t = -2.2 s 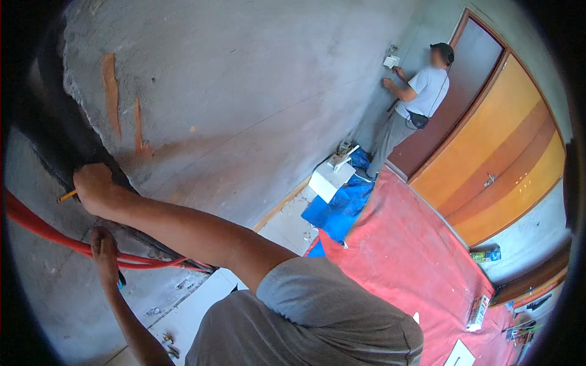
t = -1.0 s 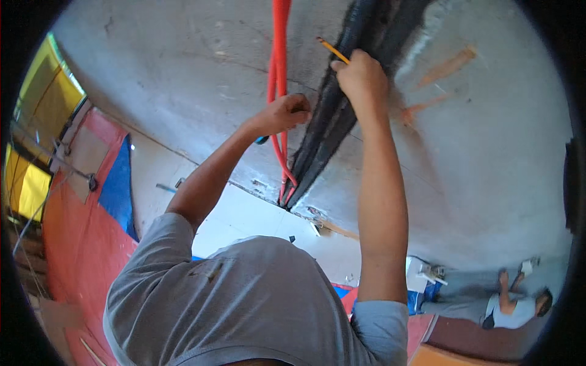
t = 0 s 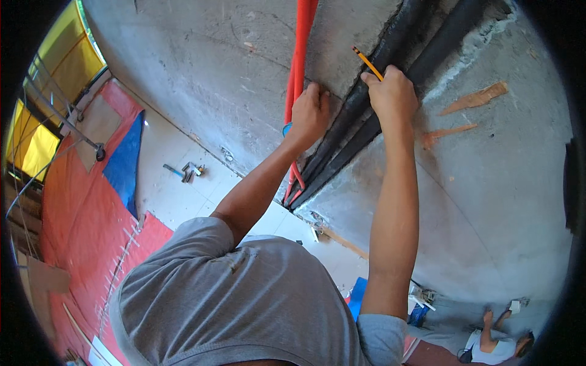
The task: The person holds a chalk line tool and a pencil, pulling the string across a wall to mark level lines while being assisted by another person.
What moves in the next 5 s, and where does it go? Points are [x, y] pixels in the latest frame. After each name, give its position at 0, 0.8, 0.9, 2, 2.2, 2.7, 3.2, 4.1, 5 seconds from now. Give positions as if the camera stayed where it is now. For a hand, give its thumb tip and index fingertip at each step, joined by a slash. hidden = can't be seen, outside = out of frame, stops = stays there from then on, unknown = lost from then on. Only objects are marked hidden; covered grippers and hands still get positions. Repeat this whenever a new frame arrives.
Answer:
yellow pencil: [370, 66] [371, 65] [371, 66] [368, 61] [368, 61] [379, 67] [352, 55] [339, 47] [340, 49]
left hand: [326, 94]/[320, 94] [327, 93]/[322, 93] [327, 94]/[322, 93] [327, 92]/[319, 91] [327, 92]/[320, 91] [332, 97]/[326, 97] [323, 88]/[317, 84] [318, 85]/[312, 80] [317, 84]/[311, 83]
right hand: [366, 74]/[384, 81] [368, 74]/[385, 80] [368, 74]/[385, 80] [367, 73]/[383, 79] [366, 71]/[381, 77] [369, 75]/[387, 83] [356, 69]/[368, 72] [349, 67]/[354, 66] [349, 66]/[353, 67]

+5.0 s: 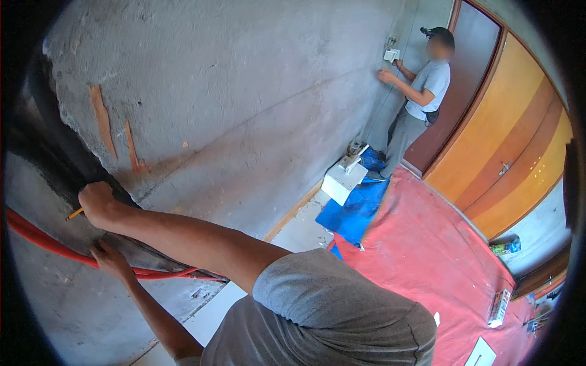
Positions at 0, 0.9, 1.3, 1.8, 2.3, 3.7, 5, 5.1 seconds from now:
yellow pencil: [76, 212] [75, 213] [77, 219] [258, 286] [264, 280] [289, 276] [396, 260] [429, 268]
red chalk line reel: hidden [143, 280] [199, 307] [228, 290] [248, 281] [269, 262] [322, 262] [342, 257]
left hand: [99, 241]/[99, 244] [108, 251]/[109, 255] [180, 277]/[182, 279] [199, 262]/[204, 267] [216, 250]/[223, 253] [255, 244]/[275, 250] [318, 235]/[333, 251] [342, 228]/[356, 247]
right hand: [89, 209]/[91, 205] [88, 201]/[88, 200] [87, 223]/[92, 211] [250, 296]/[251, 294] [265, 299]/[257, 291] [279, 286]/[280, 260] [421, 287]/[377, 243] [450, 302]/[414, 249]

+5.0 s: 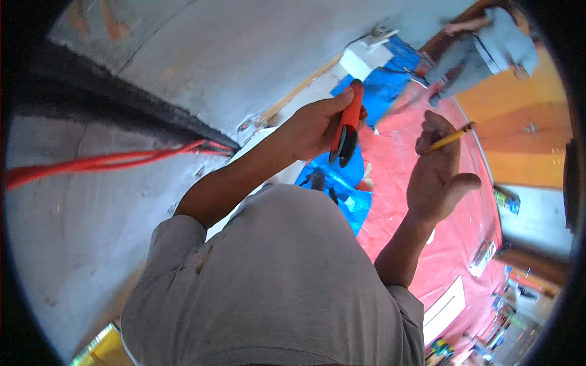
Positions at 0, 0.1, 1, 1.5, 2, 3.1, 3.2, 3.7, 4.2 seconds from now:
yellow pencil: [449, 139] [480, 168] [418, 254] [426, 164] hidden [340, 155] [364, 129] [382, 126] [312, 155]
red chalk line reel: [349, 123] [376, 119] [445, 200] [400, 194] [363, 190] [342, 189] [340, 189] [352, 182] [328, 172]
left hand: [347, 87]/[362, 112] [380, 81]/[394, 112] [469, 179]/[458, 201] [405, 205]/[409, 202] [384, 167]/[381, 176] [358, 167]/[367, 161] [350, 157]/[359, 163] [358, 158]/[360, 165] [338, 153]/[344, 152]
right hand: [479, 186]/[423, 113] [497, 223]/[463, 137] [423, 275]/[416, 232] [402, 195]/[433, 160] [383, 156]/[403, 125] [325, 195]/[335, 147] [344, 165]/[359, 131] [362, 155]/[375, 126] [314, 180]/[320, 132]

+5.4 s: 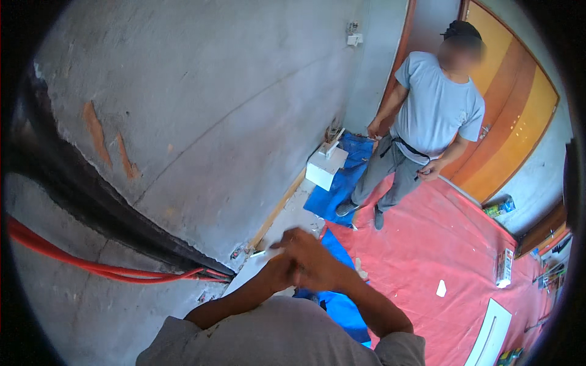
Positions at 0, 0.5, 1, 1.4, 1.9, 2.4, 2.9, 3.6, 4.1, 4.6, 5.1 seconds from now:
yellow pencil: hidden [273, 265] [289, 246] [303, 230] [311, 222] [309, 244] [351, 188] [321, 174] [357, 173] [361, 173] [325, 174]
red chalk line reel: hidden hidden [302, 279] [312, 279] [309, 271] [338, 234] [337, 229] [337, 224] [338, 221] [340, 221] hidden
left hand: [296, 258]/[304, 247] [315, 271]/[320, 261] [314, 266]/[320, 255] [316, 254]/[323, 258] [312, 244]/[321, 249] [336, 236]/[343, 242] [346, 209]/[351, 215] [343, 199]/[350, 208] [347, 201]/[353, 209] stops
right hand: [285, 277]/[279, 243] [287, 281]/[279, 247] [289, 270]/[289, 236] [297, 265]/[299, 233] [312, 256]/[308, 225] [323, 266]/[318, 234] [343, 200]/[359, 188] [324, 187]/[333, 176] [340, 185]/[359, 175] [347, 185]/[360, 176] [324, 188]/[336, 175]

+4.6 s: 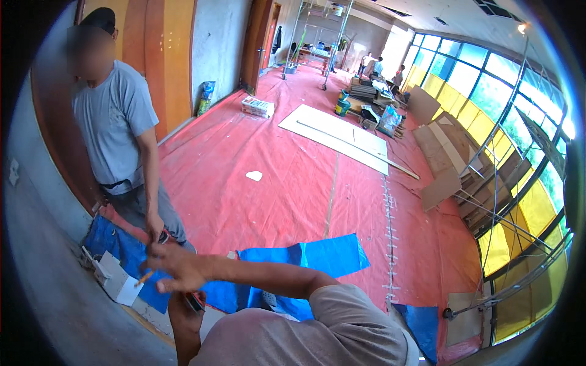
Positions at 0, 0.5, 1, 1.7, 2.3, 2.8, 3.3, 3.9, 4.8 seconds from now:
yellow pencil: [146, 277] [154, 325] [154, 333] [155, 336] [149, 301] [137, 299] [152, 341] [137, 304] [171, 252]
red chalk line reel: [194, 299] hidden hidden hidden [197, 313] [188, 316] [190, 315] [193, 313] [203, 266]
left hand: [173, 287]/[183, 282] [171, 289]/[182, 285] [169, 294]/[178, 288] [173, 298]/[183, 294] [170, 300]/[180, 293] [167, 303]/[176, 298] [173, 313]/[176, 302] [172, 301]/[178, 296] [198, 263]/[200, 258]
right hand: [164, 300]/[147, 276] [174, 331]/[150, 309] [175, 338]/[151, 311] [178, 341]/[152, 321] [167, 325]/[146, 296] [158, 319]/[140, 294] [171, 342]/[142, 325] [154, 315]/[134, 291] [190, 272]/[162, 260]

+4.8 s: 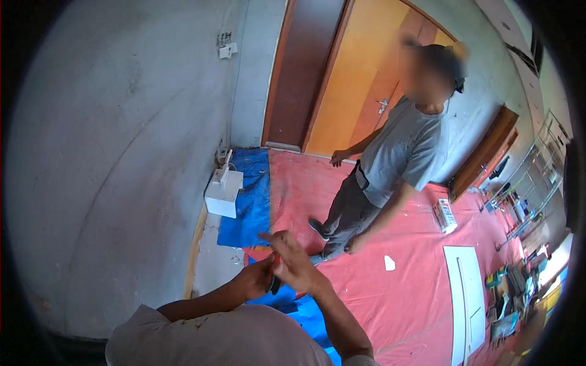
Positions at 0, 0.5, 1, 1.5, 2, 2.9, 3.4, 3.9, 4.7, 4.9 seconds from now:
yellow pencil: [267, 245] [288, 266] [284, 210] [273, 175] [302, 163] [464, 141] [428, 147] [383, 156] [424, 161] [416, 173]
red chalk line reel: [275, 276] [290, 262] [304, 248] [290, 213] [299, 204] [317, 188] [355, 163] [386, 157] [404, 155] [406, 145]
left hand: [274, 271]/[280, 269] [294, 260]/[302, 266] [305, 230]/[310, 232] [296, 208]/[297, 198] [296, 182]/[304, 185] [312, 173]/[317, 177] [355, 147]/[357, 150] [384, 153]/[386, 157] [406, 147]/[407, 151] [410, 138]/[411, 142]
right hand: [260, 272]/[255, 240] [298, 279]/[283, 248] [294, 225]/[286, 200] [280, 187]/[275, 169] [304, 177]/[303, 158] [464, 149]/[465, 146] [445, 159]/[439, 159] [385, 163]/[383, 152] [421, 160]/[423, 158] [415, 174]/[417, 174]

